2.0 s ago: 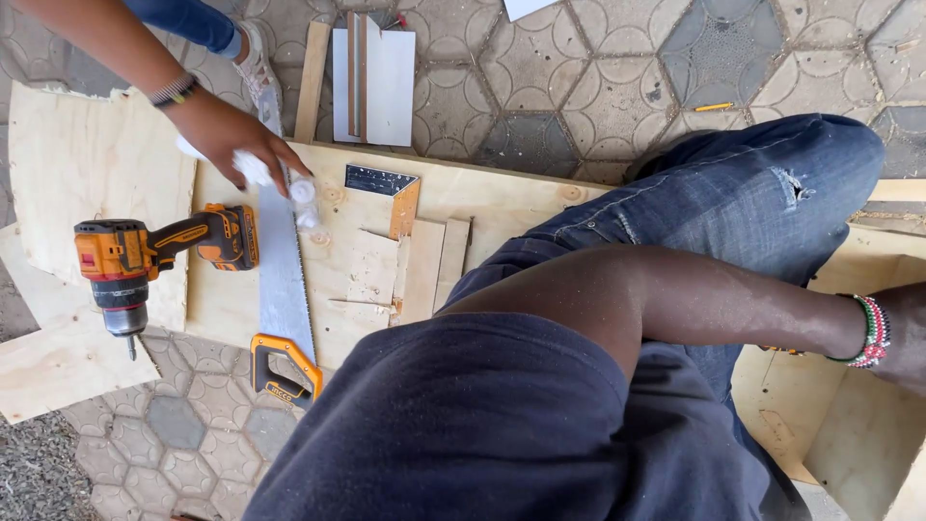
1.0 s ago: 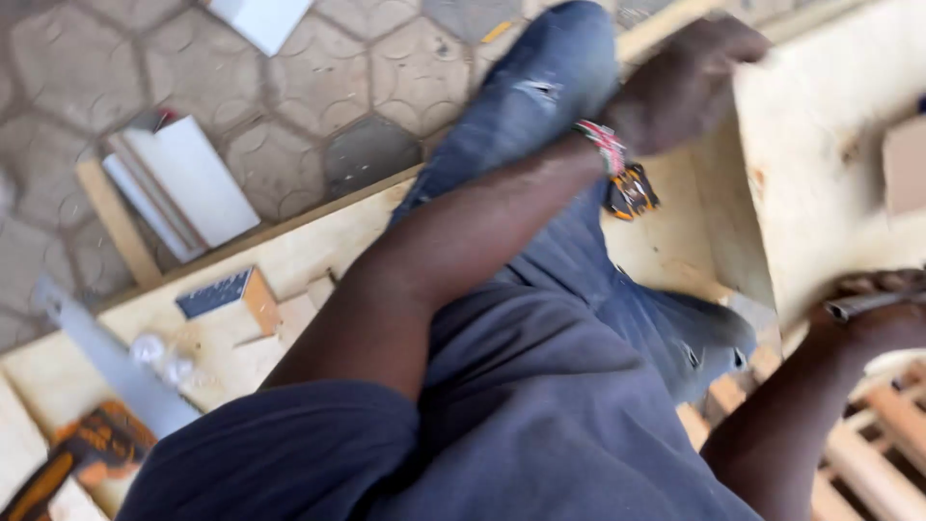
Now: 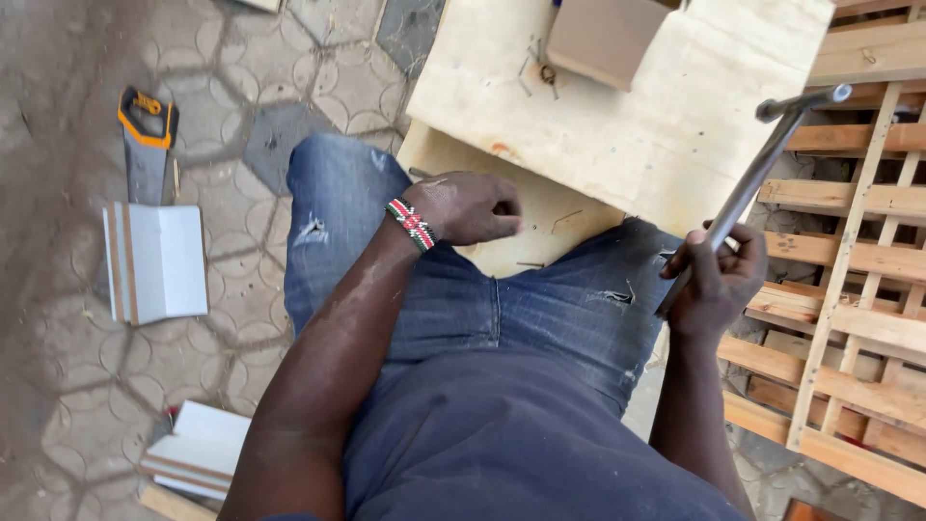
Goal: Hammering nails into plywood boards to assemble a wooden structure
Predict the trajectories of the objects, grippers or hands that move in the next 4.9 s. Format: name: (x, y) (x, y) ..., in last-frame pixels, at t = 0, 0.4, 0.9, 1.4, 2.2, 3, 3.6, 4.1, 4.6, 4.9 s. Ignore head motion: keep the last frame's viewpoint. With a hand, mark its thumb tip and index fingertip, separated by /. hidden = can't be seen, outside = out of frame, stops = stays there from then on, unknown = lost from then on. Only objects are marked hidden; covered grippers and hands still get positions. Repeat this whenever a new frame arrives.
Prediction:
metal hammer: (752, 181) (733, 234) (756, 241) (761, 258) (895, 194) (820, 104) (868, 94) outside outside (850, 105)
steel nail: (524, 85) (524, 85) (591, 99) (661, 113) (735, 67) (736, 66) (736, 66) (733, 69) (726, 76) (726, 76)
left hand: (516, 224)/(509, 226) (500, 47)/(501, 56) (515, 85)/(510, 85) (646, 116)/(671, 99) (719, 69)/(726, 71) (719, 68)/(719, 74) (720, 67)/(716, 76) (714, 71)/(718, 76) (687, 73)/(731, 37) (689, 76)/(733, 35)
right hand: (696, 232)/(710, 237) (673, 284)/(684, 281) (696, 284)/(706, 282) (704, 299)/(713, 295) (801, 259)/(800, 229) (792, 172)/(821, 132) (827, 165)/(873, 120) (883, 173)/outside (917, 192)/outside (813, 178)/(843, 141)

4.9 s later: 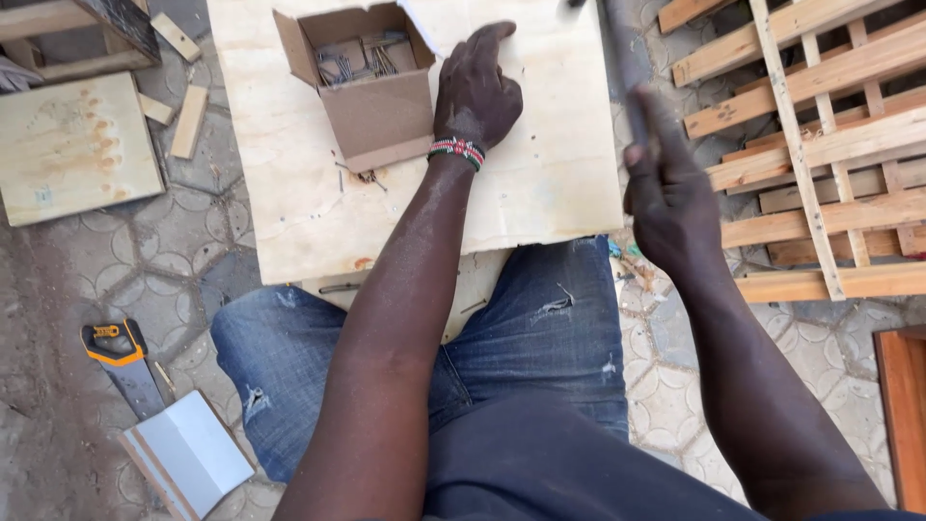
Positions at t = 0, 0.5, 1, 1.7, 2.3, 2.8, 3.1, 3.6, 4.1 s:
metal hammer: (625, 61) (697, 50) (587, 89) (570, 156) (595, 193) (592, 201) (592, 206) (597, 198) (637, 78)
steel nail: (342, 182) (342, 182) (342, 182) hidden hidden (531, 42) outside outside outside
left hand: (498, 82)/(511, 27) (495, 84)/(509, 30) (498, 87)/(514, 32) (432, 197)/(437, 180) (389, 197)/(379, 192) (527, 51)/(524, 51) outside outside outside
right hand: (634, 143)/(645, 89) (676, 122)/(728, 54) (596, 166)/(597, 120) (580, 225)/(588, 170) (602, 259)/(608, 207) (604, 270)/(610, 222) (605, 273)/(607, 226) (618, 267)/(618, 220) (650, 161)/(658, 104)

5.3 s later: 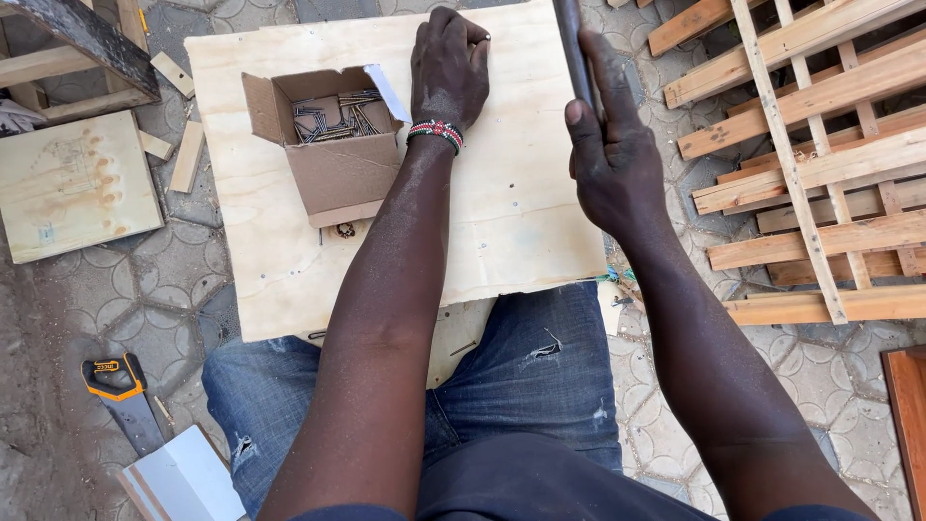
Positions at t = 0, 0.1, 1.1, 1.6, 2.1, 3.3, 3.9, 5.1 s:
metal hammer: (574, 51) (558, 52) (543, 64) (597, 59) (540, 101) outside outside hidden
left hand: (480, 45)/(481, 47) (480, 44)/(480, 48) (460, 61)/(471, 18) (485, 51)/(486, 49) (490, 50)/(484, 50) (461, 36)/(470, 4) outside (420, 36)/(423, 53)
right hand: (570, 101)/(592, 33) (562, 116)/(567, 55) (566, 127)/(560, 71) (591, 121)/(618, 64) (522, 166)/(553, 113) outside outside (524, 39)/(532, 47)

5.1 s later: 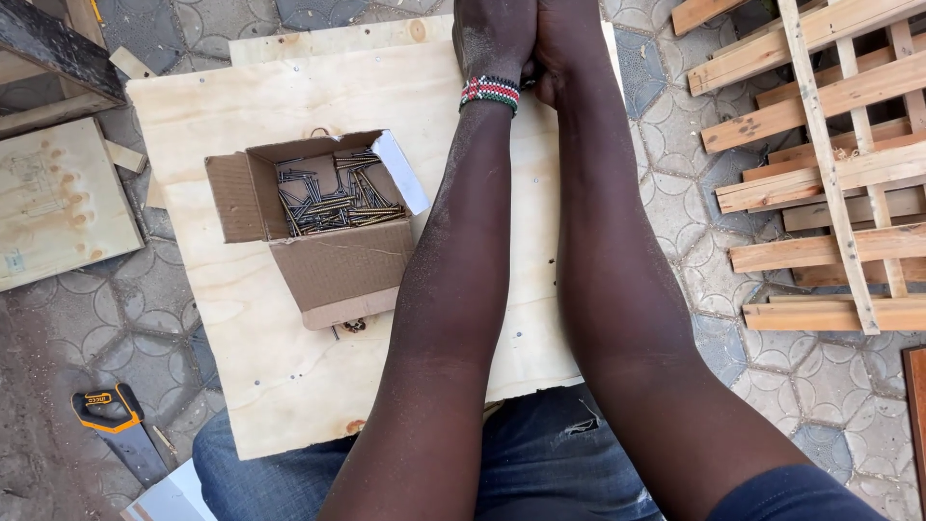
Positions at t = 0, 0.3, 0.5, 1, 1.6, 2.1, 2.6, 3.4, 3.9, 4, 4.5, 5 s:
metal hammer: hidden hidden hidden (532, 3) outside outside outside (621, 128) (599, 136) (637, 111) (796, 128) outside
steel nail: hidden hidden hidden hidden (525, 97) (498, 82) (470, 66) (527, 68) (528, 69) (531, 72) (533, 73) (528, 81)
left hand: (427, 74)/(430, 91) (461, 37)/(465, 54) outside outside (515, 113)/(514, 88) (519, 95)/(513, 101) (485, 56)/(492, 32) (521, 75)/(529, 76) (522, 80)/(531, 77) (523, 78)/(527, 82) (525, 82)/(529, 83) (491, 99)/(516, 59)
right hand: (556, 69)/(567, 82) outside/(534, 11) outside outside outside outside outside (653, 210)/(627, 216) (640, 230)/(627, 161) (671, 214)/(672, 136) (774, 223)/(825, 147) (822, 220)/(889, 146)

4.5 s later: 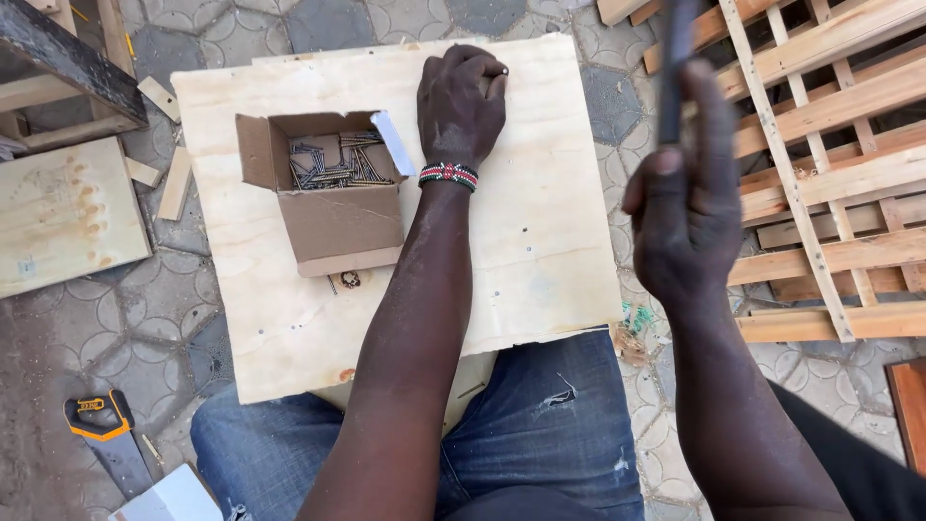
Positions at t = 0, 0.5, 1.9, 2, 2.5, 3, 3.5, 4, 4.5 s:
metal hammer: (674, 65) (798, 62) (548, 121) (554, 110) (553, 148) (590, 273) (614, 311) (678, 329) (660, 329)
left hand: (499, 78)/(503, 80) (473, 93)/(492, 61) (474, 94)/(491, 54) (473, 90)/(488, 51) (500, 116)/(498, 84) (316, 155)/(345, 147) (324, 148)/(334, 146) (329, 149)/(310, 130) (447, 179)/(449, 174)
right hand: (672, 143)/(694, 76) (713, 146)/(749, 84) (578, 192)/(572, 148) (591, 173)/(579, 131) (583, 216)/(575, 171) (614, 341)/(606, 290) (637, 386)/(630, 328) (690, 412)/(691, 355) (671, 409)/(673, 350)

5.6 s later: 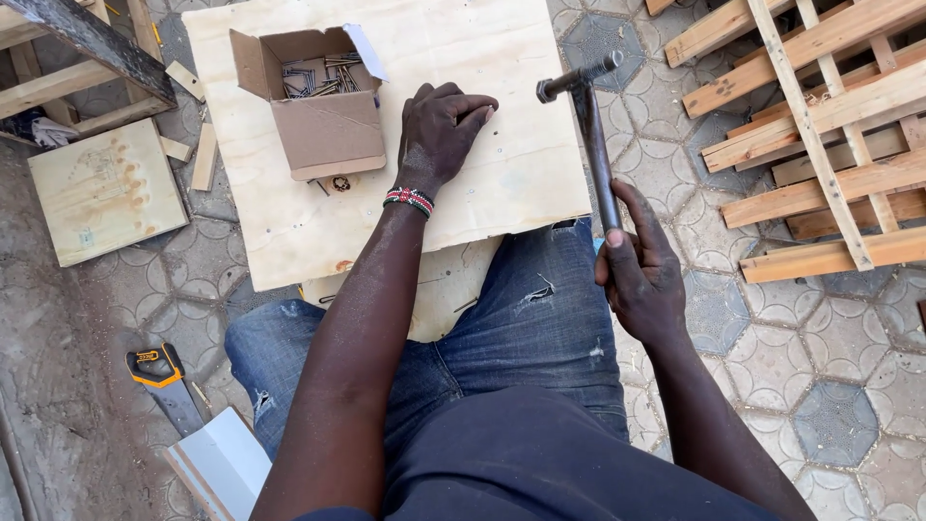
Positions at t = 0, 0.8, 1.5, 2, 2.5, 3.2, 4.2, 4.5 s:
metal hammer: (595, 152) (544, 138) (607, 86) (624, 78) (550, 126) (563, 210) (624, 207) (612, 194)
steel nail: (323, 187) (323, 187) (323, 187) (323, 187) (323, 187) hidden (319, 205) (414, 202)
left hand: (489, 108)/(495, 106) (490, 110)/(496, 109) (469, 107)/(483, 79) (469, 109)/(483, 82) (470, 108)/(482, 83) (317, 210)/(336, 193) (314, 209)/(313, 198) (411, 203)/(414, 188)
right hand: (612, 231)/(615, 183) (575, 206)/(568, 161) (623, 180)/(635, 122) (629, 183)/(644, 132) (576, 205)/(583, 167) (595, 274)/(587, 229) (641, 281)/(644, 233) (629, 270)/(635, 222)

